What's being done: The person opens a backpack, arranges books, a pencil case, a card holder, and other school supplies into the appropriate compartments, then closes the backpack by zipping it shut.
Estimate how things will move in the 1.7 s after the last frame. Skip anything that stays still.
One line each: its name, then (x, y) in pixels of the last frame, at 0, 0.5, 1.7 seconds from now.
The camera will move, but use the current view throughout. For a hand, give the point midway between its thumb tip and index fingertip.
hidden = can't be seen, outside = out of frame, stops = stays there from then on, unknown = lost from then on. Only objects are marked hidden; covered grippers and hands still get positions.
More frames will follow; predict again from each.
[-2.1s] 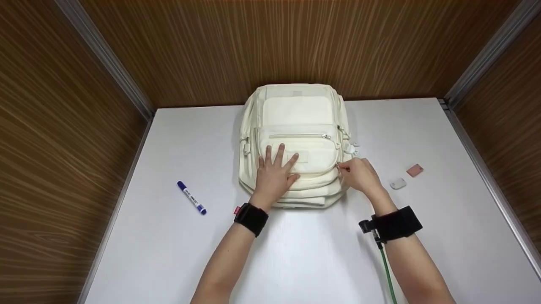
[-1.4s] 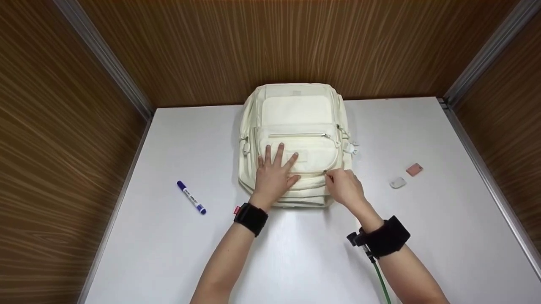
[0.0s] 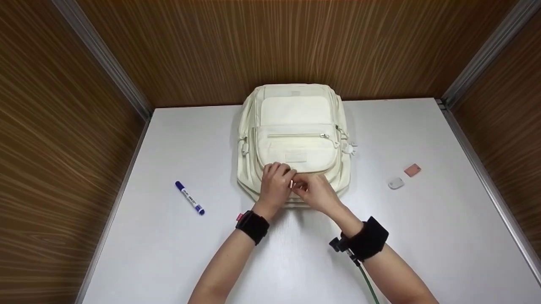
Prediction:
left hand: (298, 172) (297, 171) (266, 166)
right hand: (299, 184) (309, 170) (311, 168)

